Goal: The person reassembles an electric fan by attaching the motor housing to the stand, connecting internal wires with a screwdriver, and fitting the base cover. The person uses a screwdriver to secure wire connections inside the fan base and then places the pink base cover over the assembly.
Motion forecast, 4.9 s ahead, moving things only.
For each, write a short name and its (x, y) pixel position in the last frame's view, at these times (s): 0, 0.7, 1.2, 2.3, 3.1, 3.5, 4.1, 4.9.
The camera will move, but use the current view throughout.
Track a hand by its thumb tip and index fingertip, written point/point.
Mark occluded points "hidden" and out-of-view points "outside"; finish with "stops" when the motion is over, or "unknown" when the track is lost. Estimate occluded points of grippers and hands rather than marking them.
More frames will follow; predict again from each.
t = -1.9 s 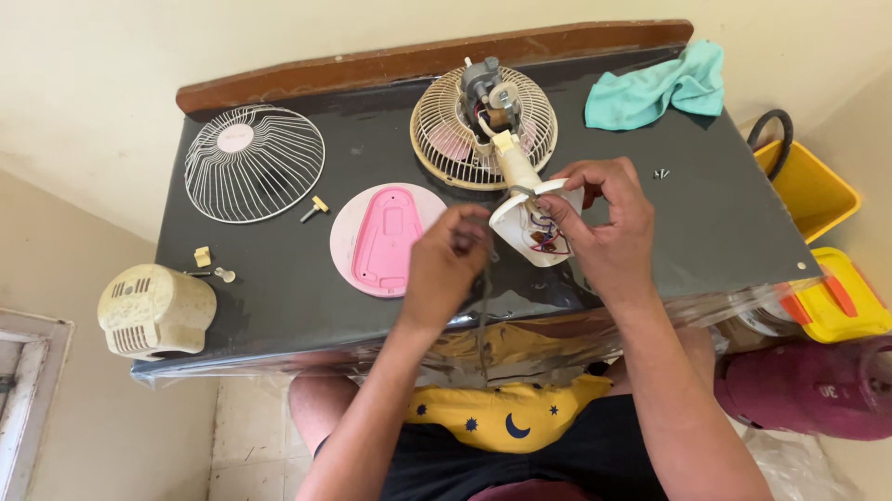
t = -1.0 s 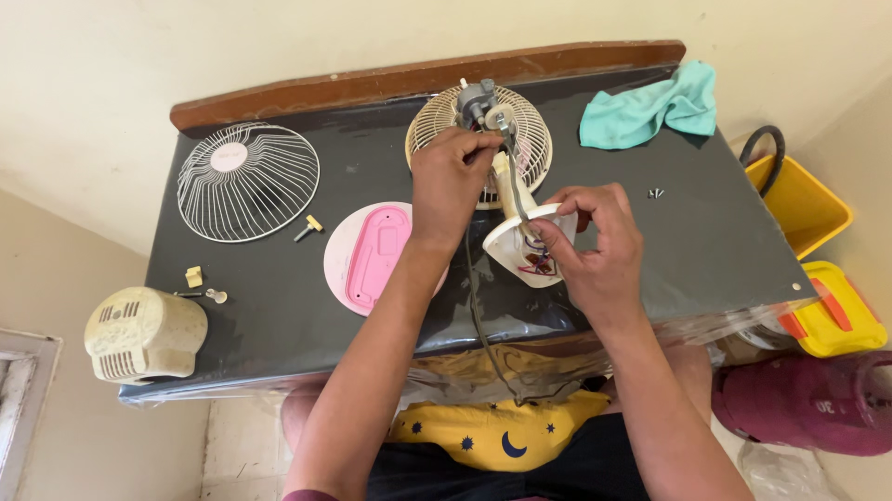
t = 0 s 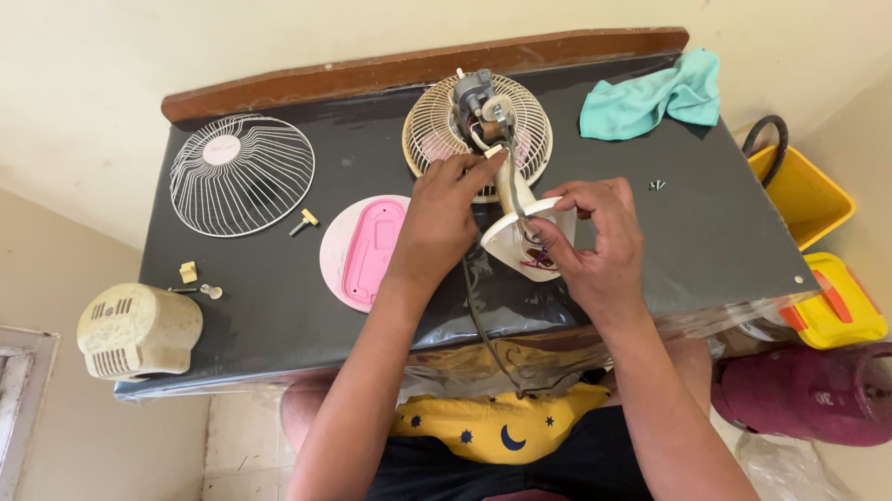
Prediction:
pink round base cover: (368, 250) (368, 250) (368, 250) (373, 244) (356, 331) (499, 389) (532, 277) (543, 252)
grey power cord: (471, 299) (451, 303) (441, 324) hidden (461, 318) stops
left hand: (465, 201)/(501, 149) (452, 218)/(467, 206) (438, 248)/(456, 240) (336, 299)/(330, 271) (310, 364)/(320, 350) (437, 409)/(432, 397) (479, 274)/(463, 250) (497, 251)/(494, 217)
right hand: (527, 222)/(562, 202) (527, 231)/(555, 208) (523, 235)/(548, 208) (412, 318)/(390, 289) (397, 372)/(388, 348) (558, 369)/(566, 334) (594, 275)/(597, 254) (593, 233)/(592, 217)

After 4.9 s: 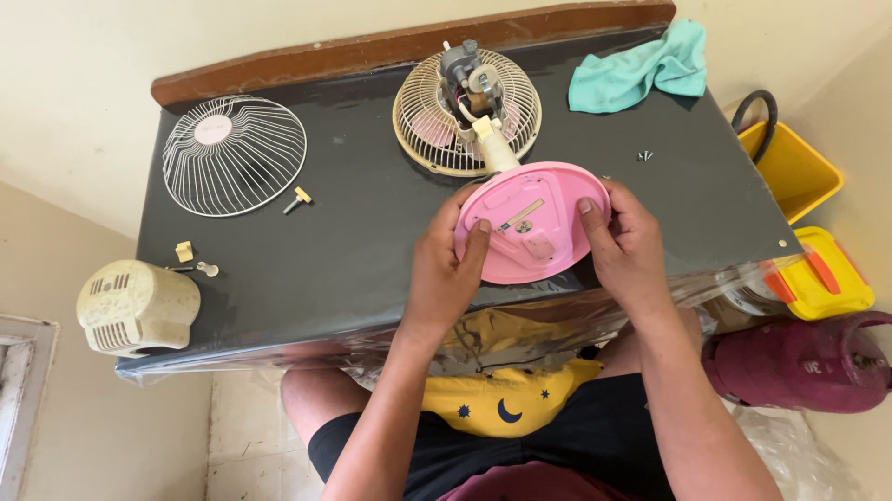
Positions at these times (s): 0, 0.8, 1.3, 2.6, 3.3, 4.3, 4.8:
cream fan body with motor and stand: (481, 128) (454, 32) (454, 25) (458, 74) (464, 96) (467, 90) (454, 102)
pink round base cover: (532, 223) (484, 135) (493, 122) (510, 153) (507, 183) (493, 184) (485, 203)
left hand: (487, 219)/(483, 187) (446, 120)/(441, 95) (455, 105)/(446, 75) (481, 142)/(459, 118) (497, 176)/(475, 147) (465, 165)/(434, 147) (462, 180)/(444, 156)
right hand: (581, 202)/(580, 187) (580, 170)/(568, 145) (552, 208)/(552, 188) (548, 206)/(553, 176) (525, 160)/(519, 115) (515, 144)/(517, 96) (508, 165)/(516, 127)

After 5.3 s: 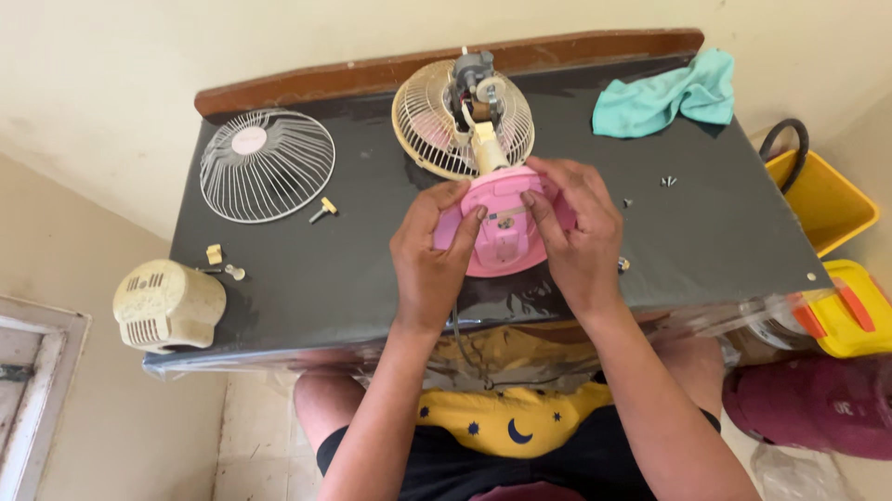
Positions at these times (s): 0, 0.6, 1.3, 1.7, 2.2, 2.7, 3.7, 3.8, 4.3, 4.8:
cream fan body with motor and stand: (474, 128) (476, 132) (472, 132) (465, 131) (465, 122) (463, 120) (444, 112) (446, 109) (445, 91) (446, 96)
pink round base cover: (503, 223) (508, 221) (511, 220) (503, 210) (501, 203) (498, 205) (473, 188) (475, 188) (478, 173) (472, 177)
left hand: (480, 210)/(461, 189) (480, 216)/(475, 186) (478, 222)/(461, 188) (471, 213)/(449, 181) (471, 211)/(448, 177) (469, 212)/(444, 176) (454, 199)/(426, 169) (450, 201)/(427, 170) (451, 185)/(410, 150) (445, 186)/(407, 155)
right hand: (527, 193)/(536, 160) (529, 194)/(537, 159) (535, 212)/(542, 159) (521, 203)/(530, 152) (520, 199)/(527, 148) (514, 205)/(524, 148) (484, 188)/(498, 130) (483, 185)/(503, 120) (508, 197)/(509, 180) (505, 216)/(512, 169)

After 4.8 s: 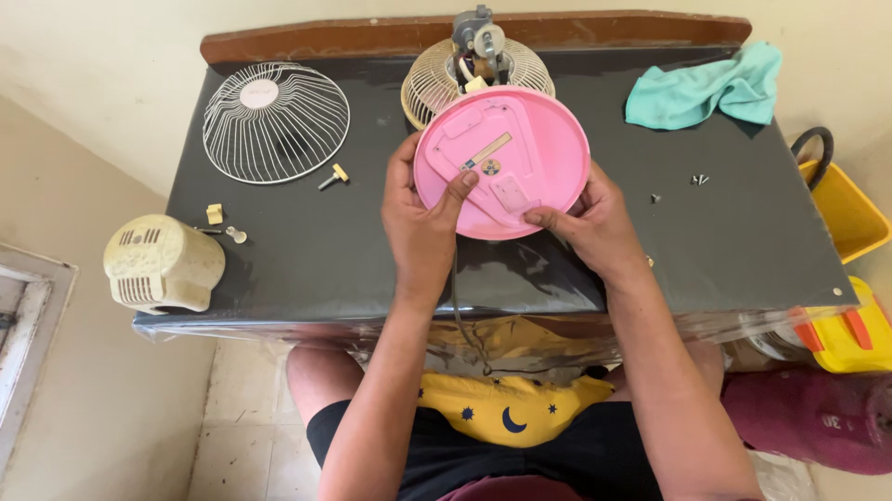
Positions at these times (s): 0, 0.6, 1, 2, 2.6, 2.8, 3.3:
cream fan body with motor and stand: (478, 70) (472, 74) (477, 93) (492, 99) stops
pink round base cover: (502, 163) (502, 163) (509, 184) (524, 194) stops
blue tester screwdriver: (642, 260) (642, 260) (642, 260) (642, 260) (698, 258) (767, 251) (870, 179)
left hand: (474, 171)/(435, 133) (471, 195)/(435, 155) (478, 210)/(441, 167) (540, 301)/(559, 274) (630, 268)/(653, 238) (671, 256)/(686, 233) (687, 187)/(718, 162)
right hand: (532, 208)/(544, 157) (530, 197)/(542, 159) (533, 187)/(571, 131) (653, 245)/(663, 220) (692, 278)/(700, 259) (771, 267)/(775, 255) outside

